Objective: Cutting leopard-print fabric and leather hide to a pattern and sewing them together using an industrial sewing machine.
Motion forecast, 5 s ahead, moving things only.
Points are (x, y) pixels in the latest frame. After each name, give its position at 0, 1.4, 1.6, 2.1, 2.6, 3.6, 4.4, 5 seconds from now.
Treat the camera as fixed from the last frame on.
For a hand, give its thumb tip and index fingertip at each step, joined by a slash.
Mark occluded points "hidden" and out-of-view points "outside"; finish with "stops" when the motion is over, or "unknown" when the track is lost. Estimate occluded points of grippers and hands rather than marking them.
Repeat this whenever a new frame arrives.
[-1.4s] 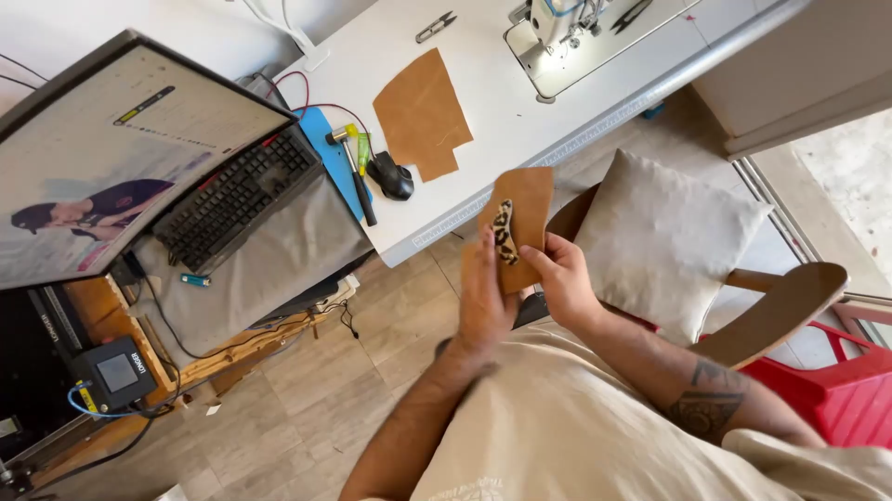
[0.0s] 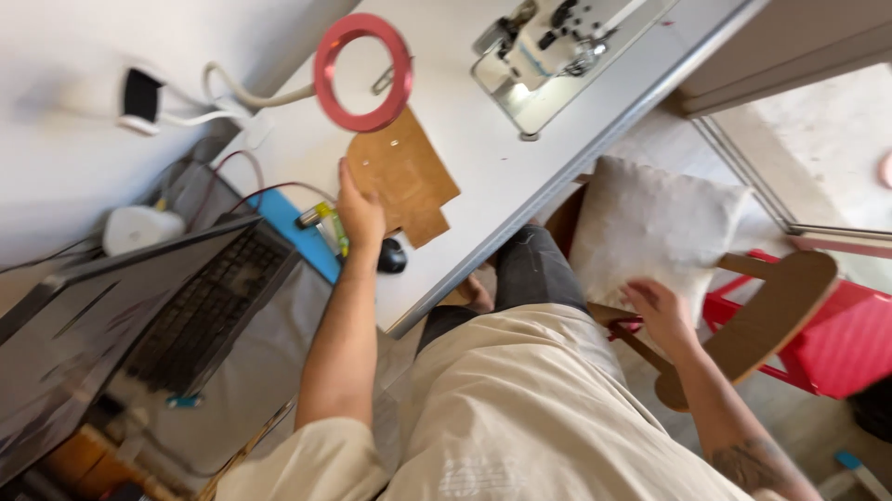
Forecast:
tan leather panel with leopard-print pocket: (401, 174) (414, 179) (419, 176) (415, 177) (420, 187) (421, 172) stops
black thread snips: hidden (618, 41) (624, 60) (426, 170) (407, 169) (620, 14) (613, 1) (613, 1)
left hand: (372, 192)/(343, 157) (382, 203)/(381, 190) (374, 196)/(384, 181) (379, 185)/(374, 178) (383, 181)/(383, 189) (507, 236)/(498, 280) (506, 176)/(456, 189) (502, 185)/(459, 196)
right hand: (626, 292)/(625, 283) (627, 46)/(620, 26) (625, 66)/(616, 60) (440, 165)/(425, 169) (409, 173)/(417, 156) (622, 44)/(623, 8) (649, 63)/(653, 46) (644, 66)/(649, 56)

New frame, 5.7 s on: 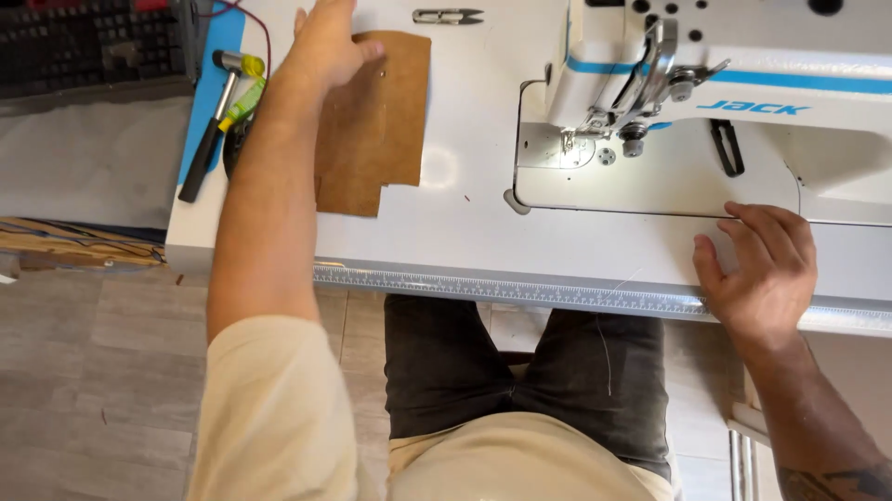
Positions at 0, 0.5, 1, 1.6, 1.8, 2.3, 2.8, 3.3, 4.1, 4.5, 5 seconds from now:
tan leather panel with leopard-print pocket: (371, 125) (360, 142) (450, 267) (484, 236) (483, 226) (493, 241) (497, 240) (508, 236) (511, 236) (507, 246) (510, 239)
plain tan leather panel: hidden hidden (342, 355) hidden hidden hidden hidden hidden (421, 190) stops
left hand: (380, 46)/outside (343, 71)/(356, 76) (448, 204)/(424, 174) (522, 180)/(514, 169) (516, 169)/(520, 168) (542, 162)/(529, 164) (541, 162)/(535, 165) (544, 162)/(545, 149) (572, 183)/(574, 145) (581, 207)/(573, 146) (575, 170)/(553, 160)
right hand: (709, 232)/(721, 225) (735, 231)/(731, 234) (557, 315)/(515, 267) (508, 304)/(513, 321) (524, 311)/(520, 330) (527, 316)/(522, 343) (570, 148)/(593, 140) (570, 145)/(600, 147) (609, 141)/(617, 145) (589, 153)/(599, 160) (638, 156)/(649, 164)

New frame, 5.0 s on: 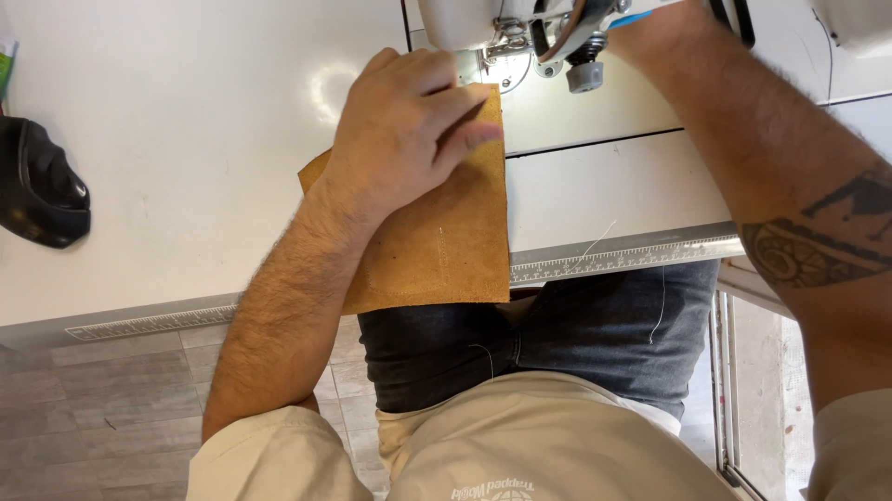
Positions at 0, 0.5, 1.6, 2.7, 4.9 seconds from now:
tan leather panel with leopard-print pocket: (439, 225) (440, 217) (426, 217) (426, 214) (428, 199)
left hand: (501, 128)/(470, 107) (465, 120)/(440, 102) (455, 98)/(452, 105) (454, 93)/(452, 108) (442, 71)/(429, 80)
right hand: (595, 47)/(611, 60) (604, 85)/(622, 52) (493, 221)/(475, 161) (499, 202)/(496, 151) outside

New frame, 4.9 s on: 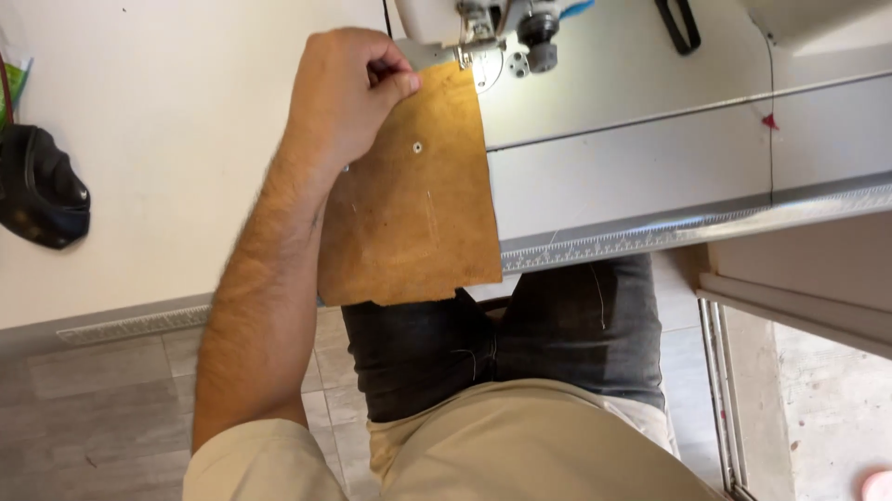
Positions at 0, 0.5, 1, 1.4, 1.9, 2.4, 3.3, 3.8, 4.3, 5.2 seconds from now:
left hand: (420, 77)/(408, 85) (418, 78)/(410, 84) (415, 76)/(410, 72) (421, 74)/(413, 79) (418, 80)/(410, 86) (416, 78)/(410, 83) (418, 84)/(409, 86) (418, 84)/(410, 86) (418, 84)/(412, 86) (389, 80)/(384, 98)

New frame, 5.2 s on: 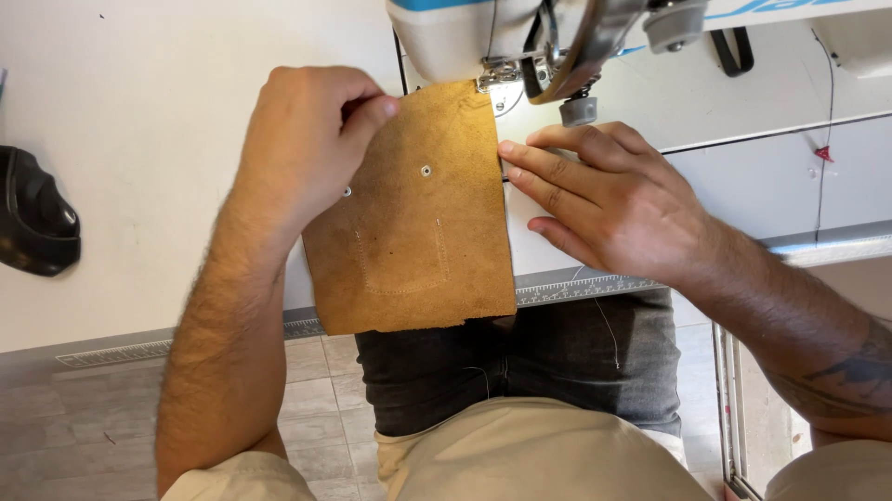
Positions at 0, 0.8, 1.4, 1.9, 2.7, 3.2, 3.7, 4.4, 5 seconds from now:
tan leather panel with leopard-print pocket: (411, 216) (410, 216) (401, 200) (399, 194) (398, 194) (392, 172) (391, 163) (388, 164) (387, 148)
left hand: (392, 104)/(387, 122) (363, 126)/(369, 133) (361, 97)/(365, 101) (304, 108)/(318, 116) (314, 111)/(322, 111) (308, 82)/(318, 84) (288, 108)/(285, 77) (291, 126)/(279, 74) (290, 104)/(279, 53)
right hand: (521, 217)/(511, 170) (518, 221)/(508, 179) (515, 200)/(501, 154) (521, 231)/(517, 190) (513, 228)/(504, 181) (512, 200)/(500, 156) (528, 241)/(520, 211) (505, 254)/(498, 214) (503, 235)/(496, 197)

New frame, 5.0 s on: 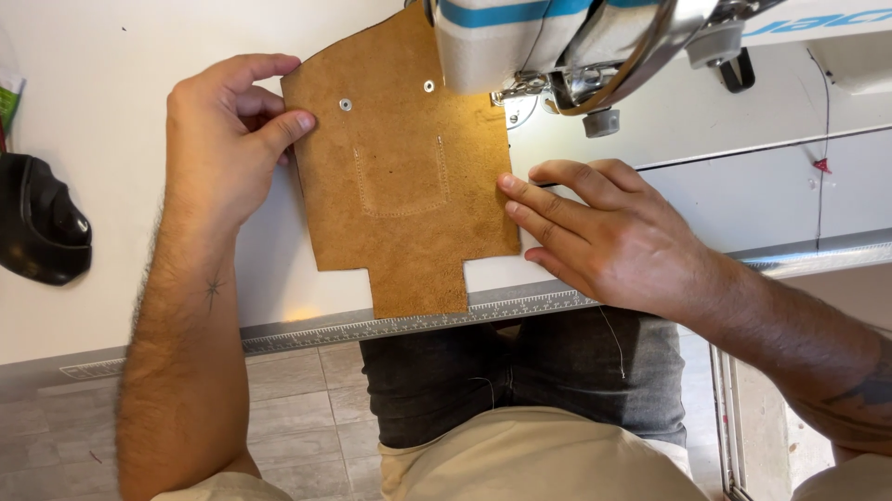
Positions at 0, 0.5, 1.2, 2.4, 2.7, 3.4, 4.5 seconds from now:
tan leather panel with leopard-print pocket: (404, 160) (396, 129) (397, 117) (388, 68) (389, 67) (387, 67) (377, 54)
left hand: (308, 117)/(299, 68) (299, 82)/(294, 34) (299, 123)/(278, 50) (288, 51)/(276, 52) (287, 63)/outside (294, 63)/outside (287, 36)/(285, 34)
right hand: (518, 245)/(512, 208) (517, 217)/(509, 170) (540, 247)/(537, 216) (516, 216)/(504, 167) (518, 215)/(513, 164) (568, 184)/(585, 129) (555, 179)/(585, 119)

